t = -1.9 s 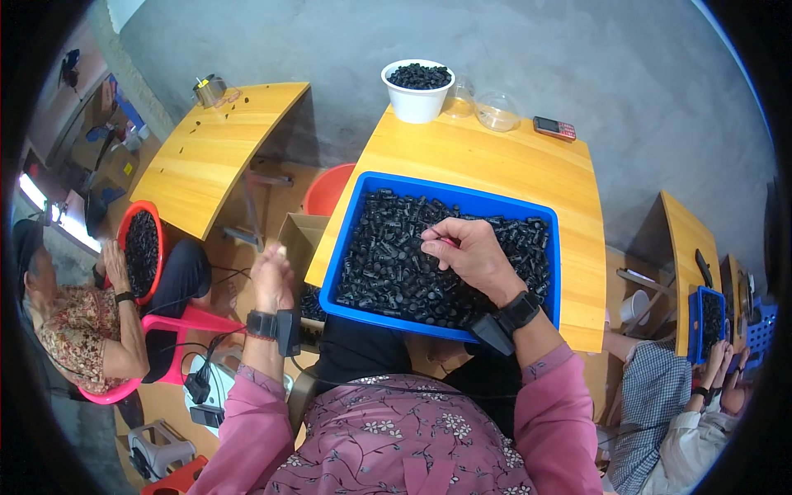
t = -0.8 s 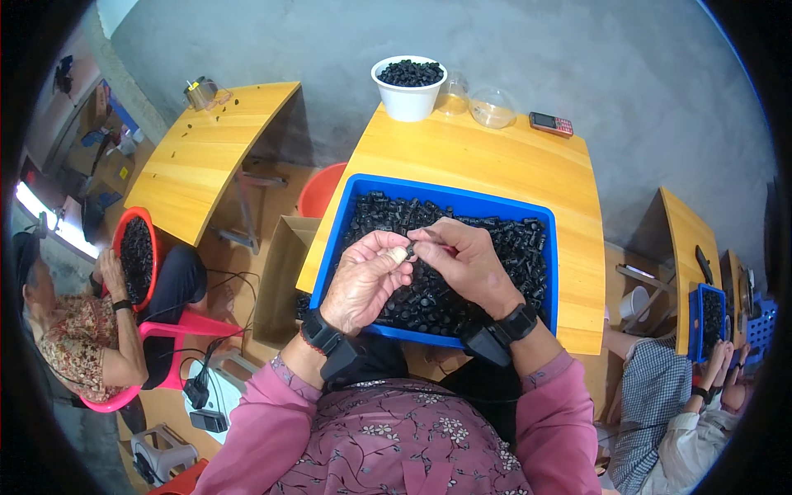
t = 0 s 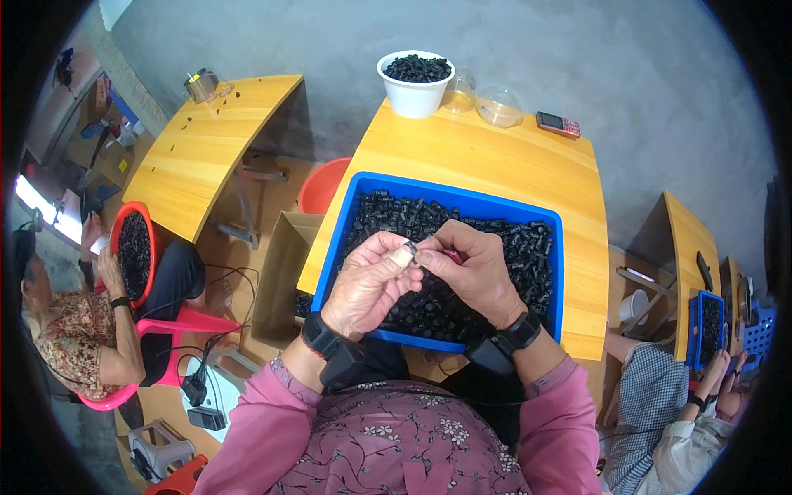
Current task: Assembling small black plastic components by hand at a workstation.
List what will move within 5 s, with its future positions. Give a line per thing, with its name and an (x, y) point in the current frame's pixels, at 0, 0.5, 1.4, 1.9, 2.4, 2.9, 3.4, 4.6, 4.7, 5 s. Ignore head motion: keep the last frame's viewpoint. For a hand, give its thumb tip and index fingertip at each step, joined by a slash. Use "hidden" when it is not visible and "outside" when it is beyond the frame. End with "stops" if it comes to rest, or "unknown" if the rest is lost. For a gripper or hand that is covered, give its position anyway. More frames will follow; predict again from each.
small red-handled trimming knife: (450, 255) (454, 243) (447, 252) (445, 242) (444, 243) (429, 245) (438, 246) (445, 257) stops
small black plastic part: (411, 247) (416, 260) (416, 249) (416, 259) (415, 259) (369, 246) (278, 263) hidden hidden hidden
left hand: (402, 250)/(405, 246) (407, 254)/(416, 255) (403, 252)/(410, 249) (405, 256)/(412, 254) (406, 252)/(413, 257) (360, 246)/(363, 239) (267, 259)/(270, 259) (407, 247)/(409, 248) (405, 247)/(408, 248) (393, 240)/(397, 242)
right hand: (423, 258)/(426, 250) (431, 244)/(434, 242) (423, 259)/(423, 243) (428, 254)/(429, 248) (425, 252)/(427, 249) (434, 252)/(434, 243) (437, 255)/(436, 248) (425, 262)/(430, 251) stops

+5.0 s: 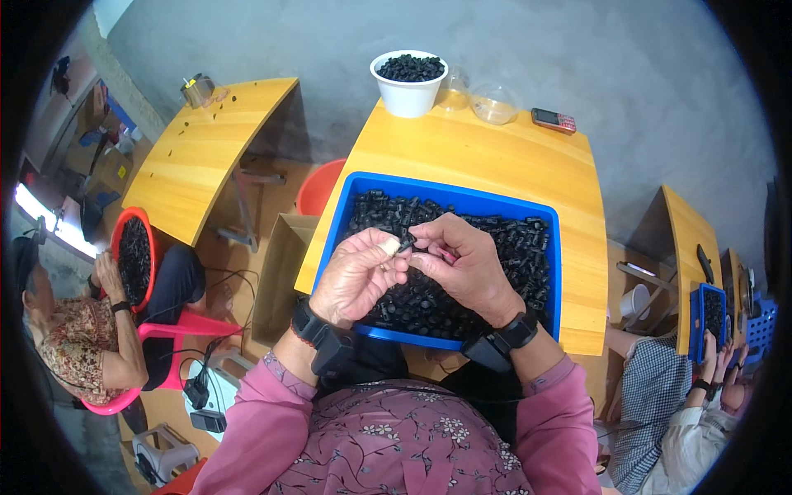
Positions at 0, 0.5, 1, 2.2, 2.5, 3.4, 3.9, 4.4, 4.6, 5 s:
small red-handled trimming knife: (438, 251) (440, 246) (422, 230) (402, 252) (405, 247) (410, 242) (429, 235) (431, 244) (431, 245) (453, 216)
right hand: (419, 254)/(421, 236) (423, 248)/(420, 242) (426, 241)/(424, 230) (415, 257)/(406, 243) (417, 252)/(410, 239) (421, 250)/(417, 232) (419, 248)/(418, 245) (415, 252)/(417, 241) (415, 254)/(418, 245) (442, 224)/(442, 218)

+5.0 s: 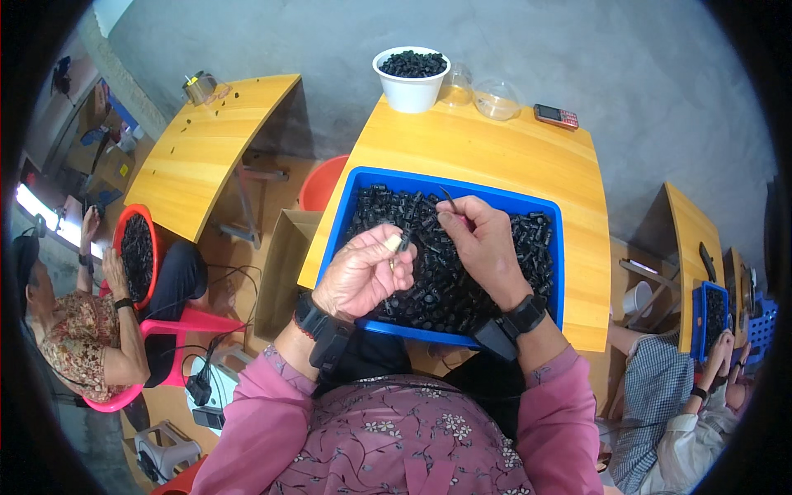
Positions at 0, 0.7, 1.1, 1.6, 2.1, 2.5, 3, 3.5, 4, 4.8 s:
small red-handled trimming knife: (455, 210) (437, 240) (438, 238) (447, 230) (433, 238) (421, 231) (408, 243) stops
small black plastic part: (403, 241) (280, 261) hidden hidden hidden hidden hidden hidden hidden hidden
small black plastic part: hidden hidden hidden (422, 242) (417, 249) (407, 235) (404, 230) stops
left hand: (394, 238)/(400, 236) (271, 259)/(276, 257) (275, 232)/(278, 226) (403, 237)/(415, 237) (404, 242)/(409, 241) (394, 237)/(403, 230) (392, 242)/(397, 229) (392, 242)/(399, 230) (390, 237)/(394, 230) (390, 241)/(391, 232)
right hand: (445, 218)/(445, 212) (431, 249)/(439, 236) (430, 247)/(435, 240) (431, 239)/(425, 228) (424, 247)/(421, 234) (435, 232)/(426, 224) (421, 248)/(412, 232) stops

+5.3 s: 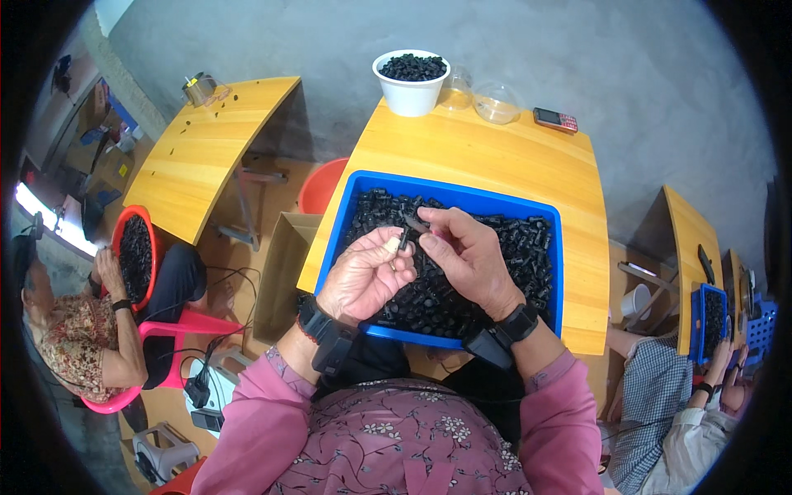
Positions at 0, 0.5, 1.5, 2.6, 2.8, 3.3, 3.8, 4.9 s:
small red-handled trimming knife: (423, 228) (433, 240) (433, 244) (431, 252) (432, 250) (433, 242) (435, 249) hidden
small black plastic part: (403, 239) (412, 250) (271, 239) hidden hidden hidden hidden hidden
left hand: (392, 240)/(397, 234) (400, 244)/(405, 246) (257, 239)/(266, 235) (393, 246)/(393, 246) (395, 248)/(394, 248) (399, 251)/(405, 251) (398, 248)/(407, 249) (389, 243)/(393, 239)
right hand: (427, 242)/(425, 216) (422, 246)/(418, 240) (429, 253)/(434, 244) (419, 257)/(419, 245) stops

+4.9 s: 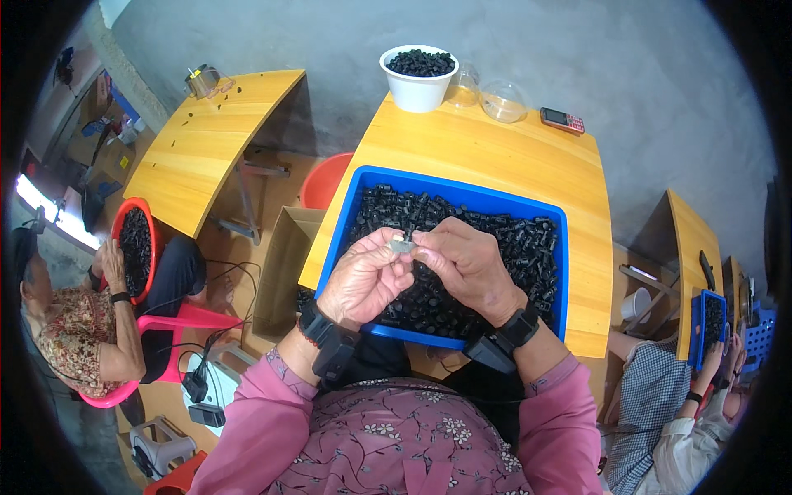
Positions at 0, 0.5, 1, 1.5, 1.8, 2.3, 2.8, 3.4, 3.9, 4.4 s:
small red-handled trimming knife: hidden (407, 248) (410, 237) (407, 246) (412, 242) (410, 240) (404, 248) (430, 244) (455, 228) (438, 242)
small black plastic part: (408, 235) (406, 235) (402, 245) (405, 235) (401, 241) (402, 246) (401, 237) (409, 250) (372, 240) (285, 249)
left hand: (394, 241)/(398, 237) (395, 242)/(400, 239) (392, 241)/(403, 238) (394, 244)/(402, 238) (391, 239)/(401, 239) (392, 241)/(401, 239) (394, 244)/(399, 239) (399, 242)/(406, 246) (359, 235)/(365, 235) (274, 245)/(276, 244)

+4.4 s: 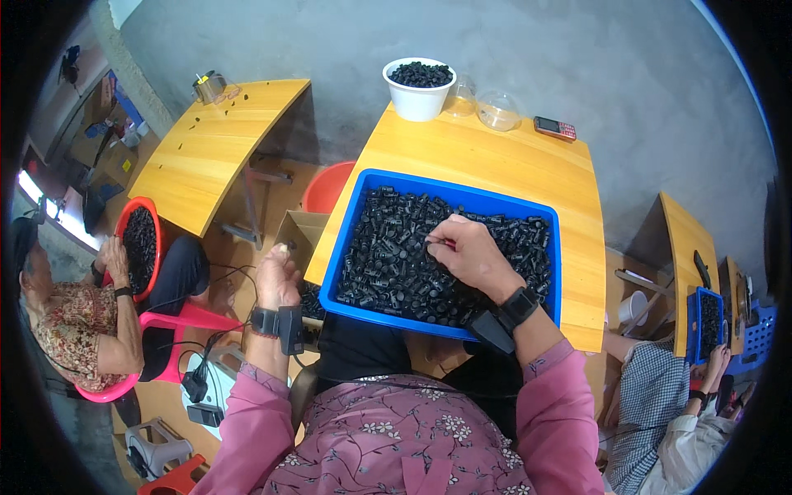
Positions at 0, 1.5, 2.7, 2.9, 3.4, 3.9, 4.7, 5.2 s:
small red-handled trimming knife: (438, 240) (440, 242) (436, 239) (436, 238) (415, 238) (413, 241) stops
small black plastic part: hidden (420, 238) (419, 236) (417, 243) (405, 231) stops
left hand: (281, 244)/(282, 242) (405, 244)/(410, 235) (404, 238)/(411, 237) (405, 241)/(412, 239) (393, 235)/(403, 234) stops
right hand: (436, 247)/(435, 238) (424, 247)/(423, 230) (426, 245)/(426, 234) (426, 245)/(426, 236) (427, 246)/(420, 228) (424, 246)/(418, 230) stops

